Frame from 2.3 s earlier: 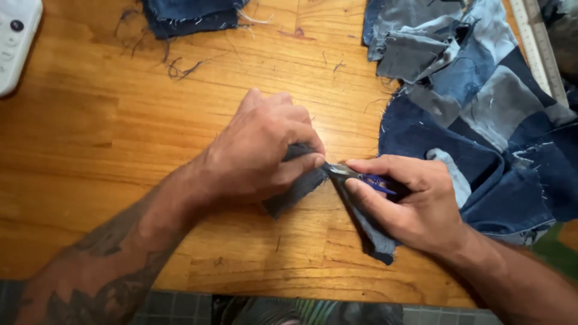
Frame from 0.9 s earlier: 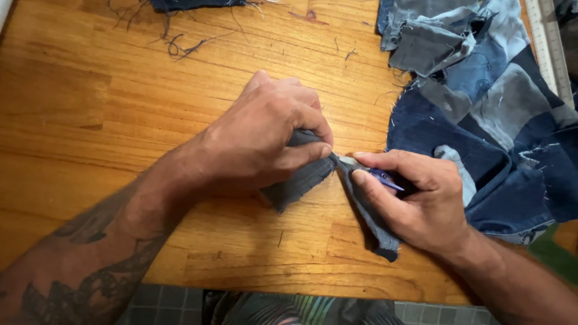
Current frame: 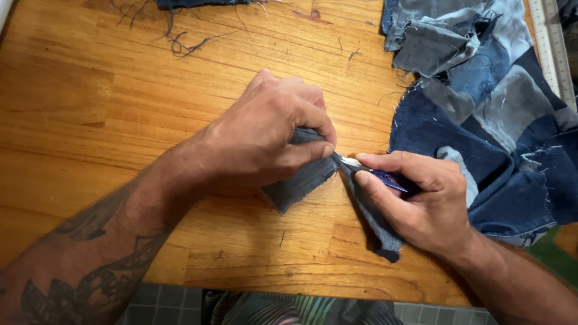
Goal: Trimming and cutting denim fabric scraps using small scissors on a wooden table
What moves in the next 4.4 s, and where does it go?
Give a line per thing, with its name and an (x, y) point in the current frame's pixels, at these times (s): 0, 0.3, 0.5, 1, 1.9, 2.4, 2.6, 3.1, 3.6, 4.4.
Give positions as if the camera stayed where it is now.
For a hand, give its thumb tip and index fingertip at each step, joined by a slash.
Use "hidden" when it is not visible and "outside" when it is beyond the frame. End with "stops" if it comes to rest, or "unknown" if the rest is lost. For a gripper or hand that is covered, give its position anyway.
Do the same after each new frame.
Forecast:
purple-handled thread snips: (379, 175) (379, 175) (379, 175) (377, 173) (413, 159) (379, 176) (376, 179) stops
gray denim square: (302, 175) (301, 176) (301, 175) (300, 174) (313, 191) (305, 189) (301, 189) (301, 191) (298, 191) (296, 192)
large denim patchwork: (489, 135) (489, 135) (489, 135) (489, 135) (502, 137) (508, 138) (502, 137) stops
left hand: (330, 149)/(329, 152) (330, 149)/(329, 152) (329, 146)/(327, 151) (329, 145)/(329, 146) (338, 178)/(327, 172) (323, 165)/(326, 164) (320, 164)/(325, 162) (328, 165)/(327, 162) (322, 163)/(327, 162) (323, 166)/(326, 163)
right hand: (360, 176)/(361, 162) (361, 175)/(361, 161) (360, 175)/(360, 161) (359, 175)/(360, 157) (386, 160)/(397, 142) (364, 179)/(365, 157) (359, 181)/(361, 162) (355, 186)/(358, 164) stops

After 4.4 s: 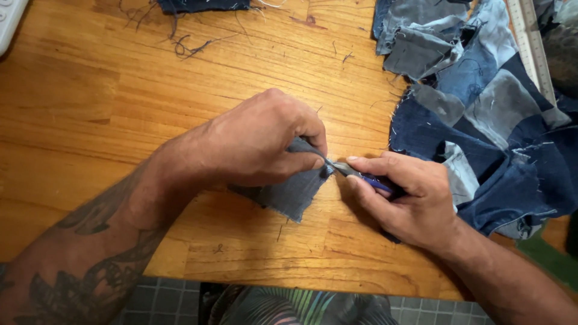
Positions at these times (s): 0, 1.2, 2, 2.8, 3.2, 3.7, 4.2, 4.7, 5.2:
gray denim square: (293, 188) (306, 190) (295, 186) (296, 186) (295, 186) (295, 186) (292, 186) (304, 192) (299, 187)

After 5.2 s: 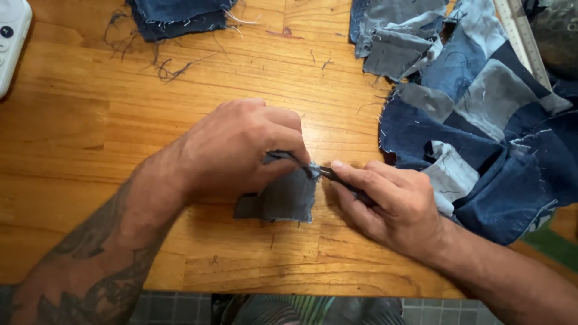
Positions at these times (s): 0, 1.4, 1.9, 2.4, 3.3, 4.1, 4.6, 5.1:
purple-handled thread snips: (347, 183) (351, 184) (382, 149) (361, 153) (360, 168) (403, 164) (405, 160) (404, 156)
gray denim square: (286, 194) (293, 196) (301, 181) (291, 185) (292, 168) (323, 151) (335, 165) (350, 178)
large denim patchwork: (477, 128) (477, 128) (502, 124) (493, 128) (506, 137) stops
left hand: (297, 165)/(304, 168) (322, 165)/(316, 157) (316, 152)/(310, 137) (314, 156)/(319, 148) (315, 146)/(296, 151) (329, 135)/(327, 118) (340, 146)/(331, 145) (344, 149)/(327, 163)
right hand: (334, 187)/(334, 164) (335, 186)/(336, 169) (355, 149)/(357, 130) (336, 154)/(336, 130) (342, 168)/(339, 151) (345, 147)/(404, 156) (352, 155)/(352, 112) (365, 146)/(368, 141)

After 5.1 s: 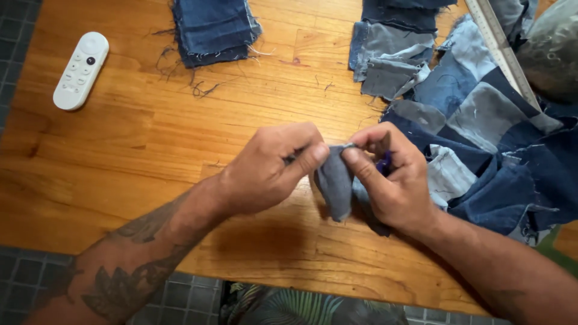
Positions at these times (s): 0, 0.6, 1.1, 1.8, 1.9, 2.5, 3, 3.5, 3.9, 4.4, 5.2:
purple-handled thread snips: (384, 162) (396, 150) (393, 155) (363, 163) (359, 164) (337, 167) hidden hidden hidden (348, 163) (348, 161)
gray denim square: (334, 179) (331, 172) (336, 182) (327, 177) (327, 178) (325, 184) (324, 185) (329, 187) (329, 189) (328, 185) (321, 188)
large denim patchwork: (475, 147) (484, 147) (488, 148) (478, 140) stops
left hand: (325, 150)/(314, 164) (323, 155)/(311, 161) (315, 170)/(324, 178) (316, 174)/(332, 135) (318, 175)/(333, 136) (320, 184)/(337, 146) (316, 190)/(336, 152) (316, 192)/(337, 155) (317, 193)/(338, 158) (313, 196)/(338, 157) (311, 204)/(341, 152)
right hand: (349, 152)/(354, 149) (350, 144)/(356, 137) (347, 152)/(345, 142) (355, 169)/(358, 138) (351, 174)/(352, 143) (341, 166)/(334, 151) (346, 171)/(330, 154) (362, 171)/(329, 157) (359, 184)/(323, 159) (349, 179)/(323, 156) (347, 172)/(324, 157)

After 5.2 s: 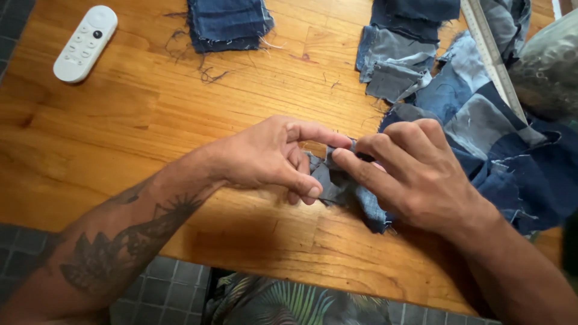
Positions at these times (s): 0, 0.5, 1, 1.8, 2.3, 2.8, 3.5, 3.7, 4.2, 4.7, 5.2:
purple-handled thread snips: (361, 154) (368, 157) (369, 158) hidden hidden (380, 170) (382, 169) (384, 168) (385, 169) (373, 153) (367, 150)
gray denim square: (329, 181) (329, 187) (329, 191) (328, 194) (326, 196) (332, 186) (340, 169) (340, 172) (349, 188) (332, 172) (332, 175)
large denim patchwork: (480, 146) (480, 146) (480, 146) (480, 146) (480, 146) (486, 149) (494, 151) (496, 149) stops
left hand: (319, 196)/(349, 148) (317, 202)/(353, 145) (315, 204)/(352, 142) (312, 207)/(351, 139) (312, 206)/(353, 138) (308, 214)/(361, 129) (346, 186)/(326, 151) (343, 166)/(331, 156) (341, 192)/(318, 187) (335, 175)/(322, 176) (335, 175)/(321, 173)
right hand: (360, 165)/(338, 149) (364, 168)/(341, 151) (360, 167)/(345, 152) (356, 162)/(341, 151) (357, 162)/(342, 155) (387, 136)/(358, 142) (380, 131)/(360, 131) (371, 137)/(365, 127) (379, 135)/(364, 130) (378, 154)/(372, 131) (382, 150)/(356, 131)

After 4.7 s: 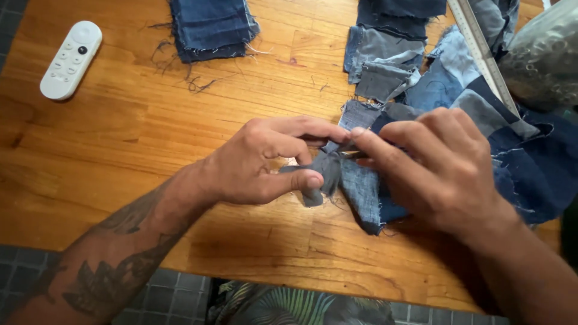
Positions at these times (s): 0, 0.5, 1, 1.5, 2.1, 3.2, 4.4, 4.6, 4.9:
purple-handled thread snips: (359, 154) (353, 153) (346, 151) hidden hidden (366, 152) (364, 159) (369, 160) (300, 179)
gray denim square: (319, 176) (320, 178) (318, 175) (314, 178) (315, 183) (313, 189) (301, 176) (303, 182) (257, 189)
large denim patchwork: (483, 137) (483, 137) (483, 137) (483, 137) (483, 137) (483, 137) (480, 167) (477, 169) (458, 170)
single navy denim square: (359, 116) (358, 116) (356, 112) (356, 114) (358, 115) (360, 112) (326, 95) stops
left hand: (321, 179)/(310, 180) (322, 179)/(309, 177) (321, 179)/(307, 180) (322, 185)/(298, 182) (320, 191)/(307, 191) (316, 201)/(307, 203) (291, 142)/(285, 142) (268, 146)/(273, 162) (231, 163)/(223, 172)
right hand: (365, 155)/(357, 133) (367, 152)/(341, 134) (373, 145)/(344, 129) (372, 145)/(346, 135) (366, 149)/(346, 139) (368, 146)/(344, 139) (321, 148)/(320, 157) (330, 145)/(336, 149) (279, 168)/(297, 172)

